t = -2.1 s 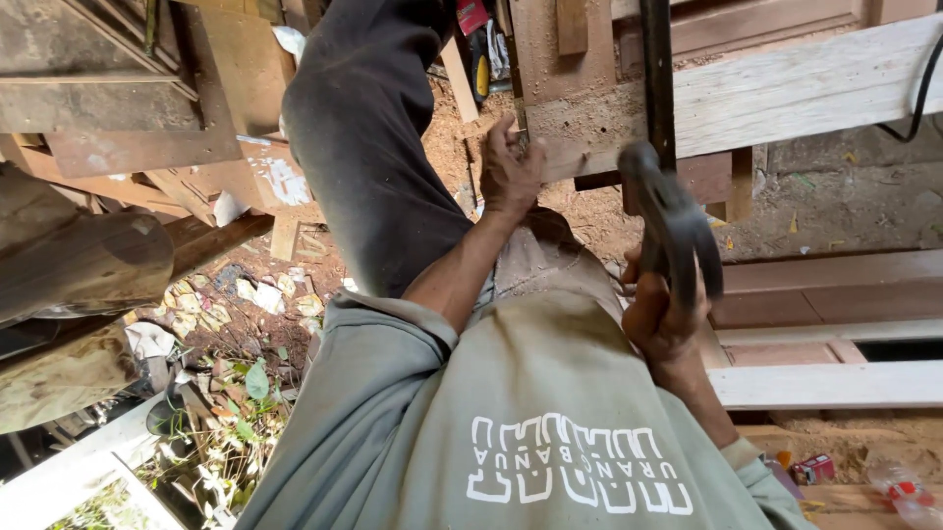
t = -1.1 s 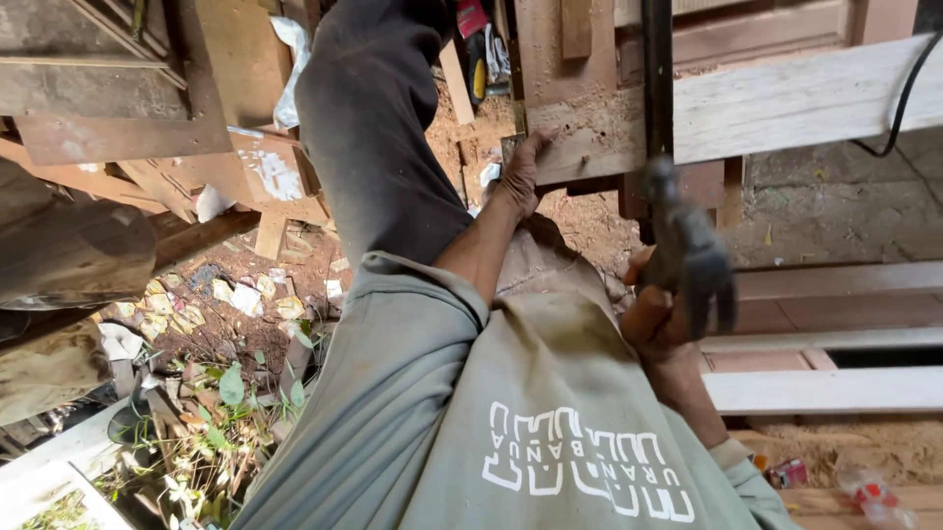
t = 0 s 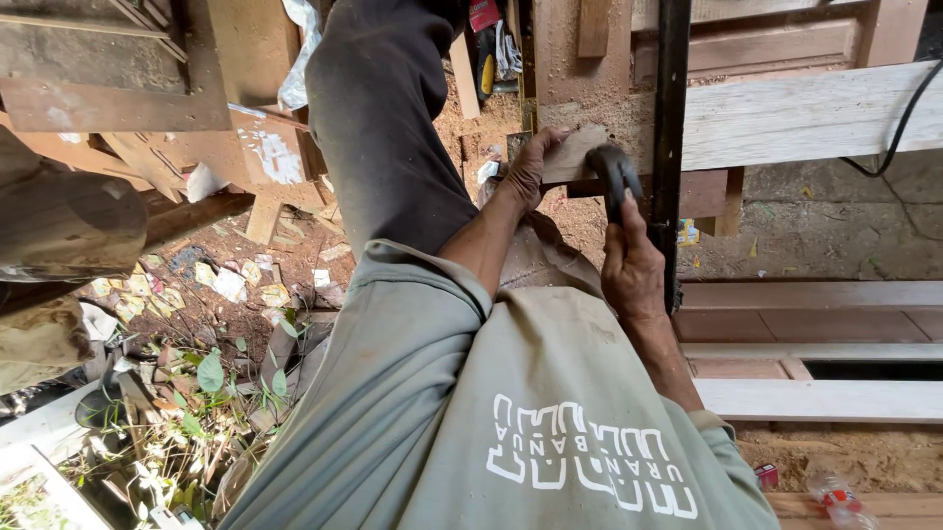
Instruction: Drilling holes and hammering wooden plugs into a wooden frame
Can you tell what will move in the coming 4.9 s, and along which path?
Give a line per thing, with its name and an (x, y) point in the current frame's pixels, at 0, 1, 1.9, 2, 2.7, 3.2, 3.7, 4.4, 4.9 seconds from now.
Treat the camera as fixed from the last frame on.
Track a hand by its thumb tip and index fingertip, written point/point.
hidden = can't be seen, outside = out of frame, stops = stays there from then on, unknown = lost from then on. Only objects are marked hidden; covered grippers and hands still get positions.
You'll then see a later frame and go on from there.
black claw hammer: (617, 188) (628, 184) (797, 116) (791, 102) (798, 78) stops
left hand: (569, 132)/(571, 131) (566, 136)/(566, 136) (510, 69)/(523, 83) (502, 30)/(522, 44) outside outside outside outside outside
right hand: (615, 222)/(625, 184) (625, 224)/(635, 187) (766, 157)/(800, 138) (757, 150)/(792, 129) outside outside outside outside outside

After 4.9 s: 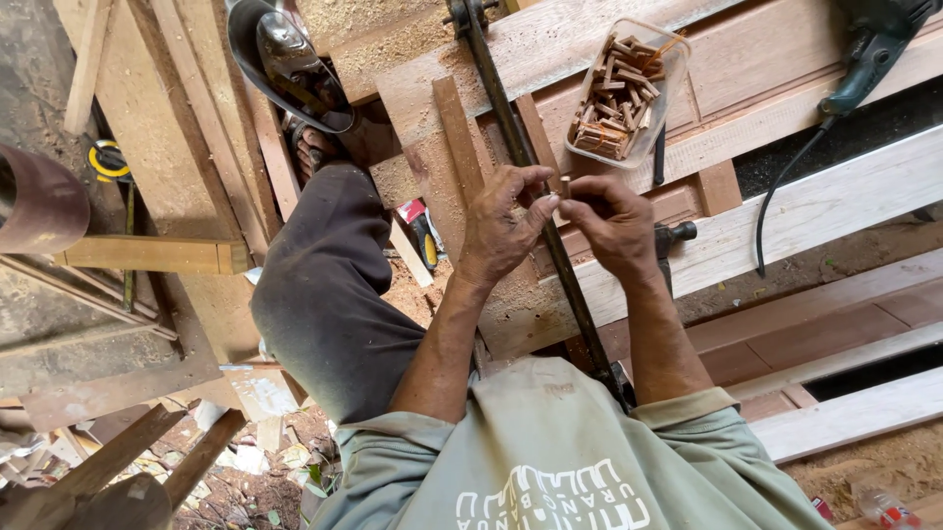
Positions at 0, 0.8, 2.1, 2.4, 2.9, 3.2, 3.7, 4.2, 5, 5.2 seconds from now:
black claw hammer: (663, 258) (663, 258) (663, 258) (663, 258) (663, 258) (663, 258) (663, 258) (656, 269) (531, 275) (521, 277)
small wooden plug: (564, 185) hidden (539, 206) (518, 233) (519, 246) (533, 258) (529, 264) (482, 245) (482, 253) (483, 254)
left hand: (558, 197)/(551, 172) (511, 169)/(503, 157) (550, 212)/(540, 193) (509, 213)/(512, 201) (522, 250)/(509, 233) (537, 274)/(531, 260) (531, 269)/(528, 260) (479, 248)/(478, 238) (481, 258)/(482, 252) (483, 258)/(482, 252)
right hand: (556, 200)/(568, 184) (601, 112)/(609, 111) (546, 212)/(541, 204) (535, 238)/(526, 222) (523, 247)/(523, 239) (545, 252)/(543, 249) (601, 245)/(591, 271) (641, 281)/(671, 281) (522, 297)/(522, 272) (518, 301)/(519, 266)

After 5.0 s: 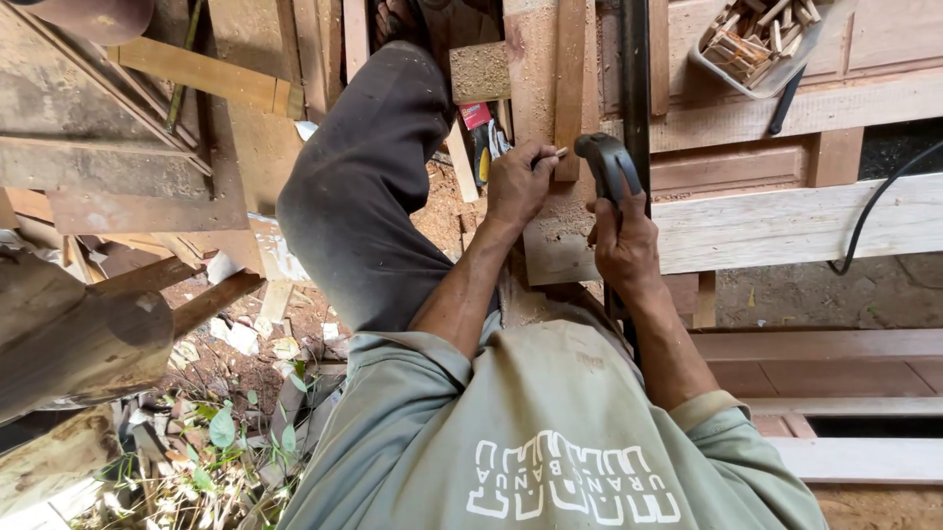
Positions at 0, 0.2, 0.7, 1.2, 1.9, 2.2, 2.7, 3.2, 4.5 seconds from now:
black claw hammer: (614, 180) (607, 173) (597, 176) (612, 179) (700, 242) (706, 277) (693, 300) (690, 320) (633, 305)
small wooden plug: (558, 153) (559, 155) (557, 155) (561, 156) (539, 172) (559, 223) (591, 242) (600, 242) hidden
left hand: (556, 158)/(559, 153) (557, 160)/(559, 153) (558, 158)/(558, 155) (559, 161)/(561, 157) (550, 175)/(557, 170) (561, 226)/(567, 210) (600, 246)/(600, 236) (604, 246)/(604, 241) (594, 254)/(599, 244)
right hand: (599, 200)/(605, 173) (596, 199)/(612, 158) (592, 203)/(595, 175) (608, 203)/(613, 173) (675, 255)/(698, 231) (679, 305)/(700, 301) (662, 319)/(665, 315) (659, 339)/(661, 339) (619, 327)/(632, 297)

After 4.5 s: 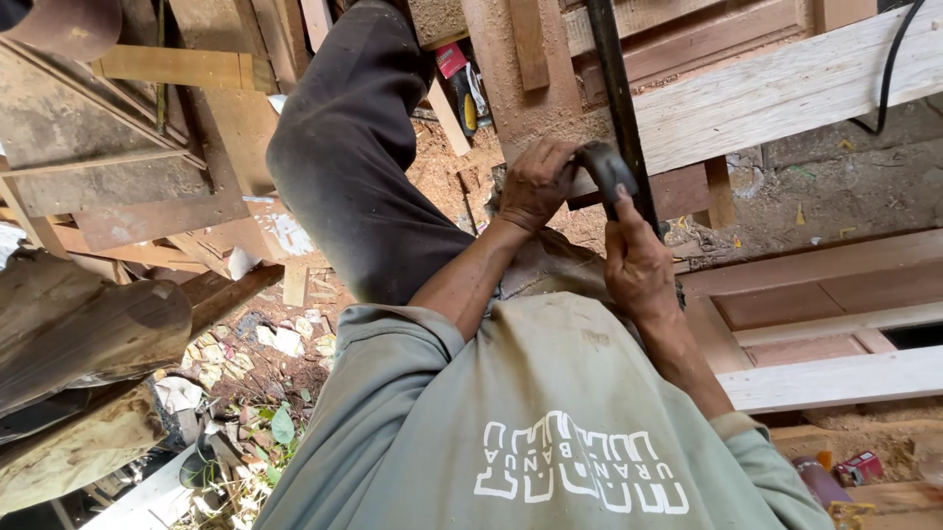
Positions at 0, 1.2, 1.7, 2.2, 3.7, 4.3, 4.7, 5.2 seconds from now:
black claw hammer: (613, 188) (644, 180) (643, 177) (642, 183) (707, 132) (714, 90) stops
left hand: (579, 160)/(581, 147) (520, 132)/(526, 159) (520, 130)/(524, 152) (522, 128)/(532, 157) (503, 112)/(490, 110) outside outside outside
right hand: (608, 222)/(613, 183) (634, 235)/(621, 211) (633, 232)/(649, 184) (627, 234)/(626, 199) (692, 169)/(728, 142) (736, 83)/(765, 63) outside outside

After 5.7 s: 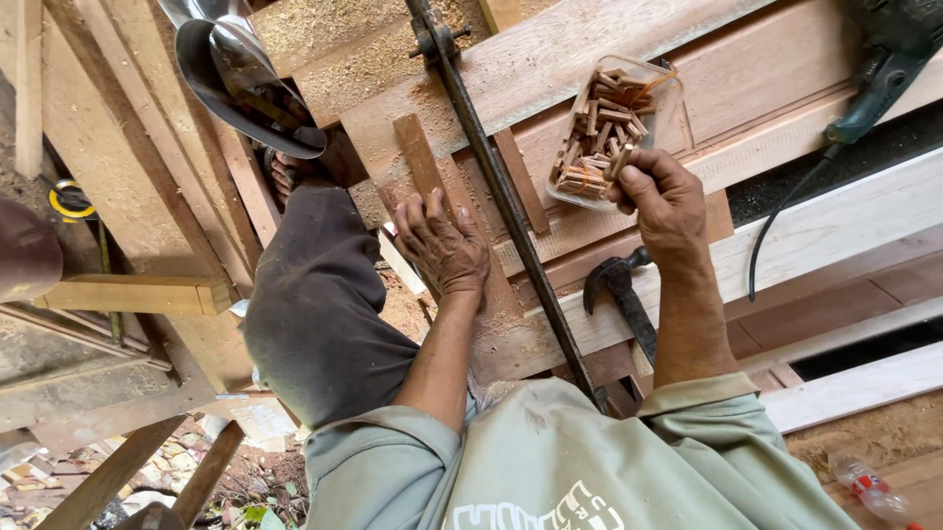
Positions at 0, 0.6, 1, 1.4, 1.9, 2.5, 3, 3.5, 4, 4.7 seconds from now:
small wooden plug: (620, 160) (636, 126) hidden hidden hidden hidden hidden hidden hidden hidden
small wooden plug: hidden hidden hidden hidden hidden hidden hidden hidden (589, 137) (609, 214)
right hand: (624, 169)/(615, 160) (643, 137)/(645, 134) (600, 143)/(603, 140) (573, 151)/(579, 141) (616, 150)/(622, 146) (580, 164)/(590, 158) (591, 158)/(597, 149) (576, 163)/(585, 139) (605, 140)/(593, 129) (602, 217)/(610, 202)

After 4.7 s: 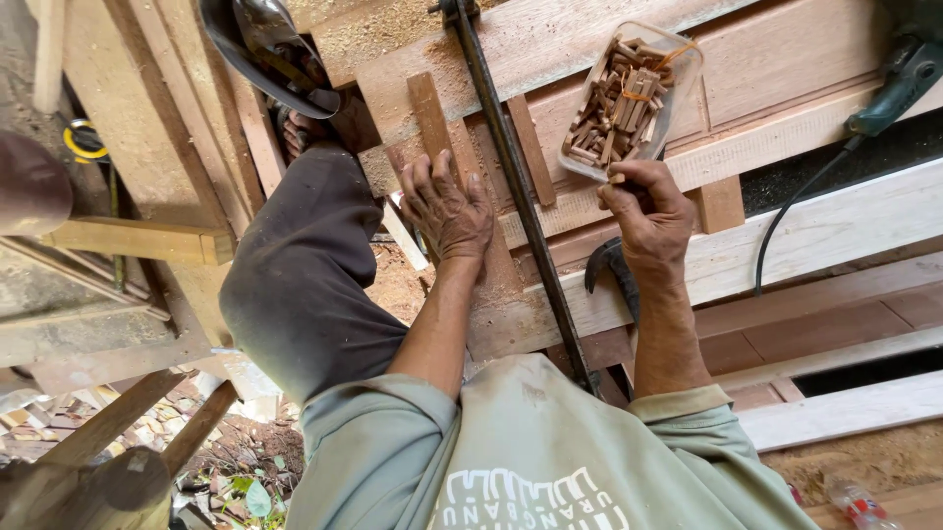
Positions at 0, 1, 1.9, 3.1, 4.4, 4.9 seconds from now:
black claw hammer: (622, 277) (622, 277) (622, 277) (602, 313) (499, 288) (511, 282)
small wooden plug: (614, 180) (592, 246) (462, 255) (466, 250) (460, 264) (464, 265)
left hand: (470, 176)/(443, 152) (602, 250)/(604, 238) (455, 257)/(464, 233) (463, 251)/(466, 246) (456, 264)/(458, 260) (463, 268)/(462, 263)
right hand: (607, 183)/(617, 166) (591, 252)/(598, 243) (621, 132)/(668, 100) (574, 339)/(574, 335) (500, 323)/(498, 293) (516, 315)/(516, 286)

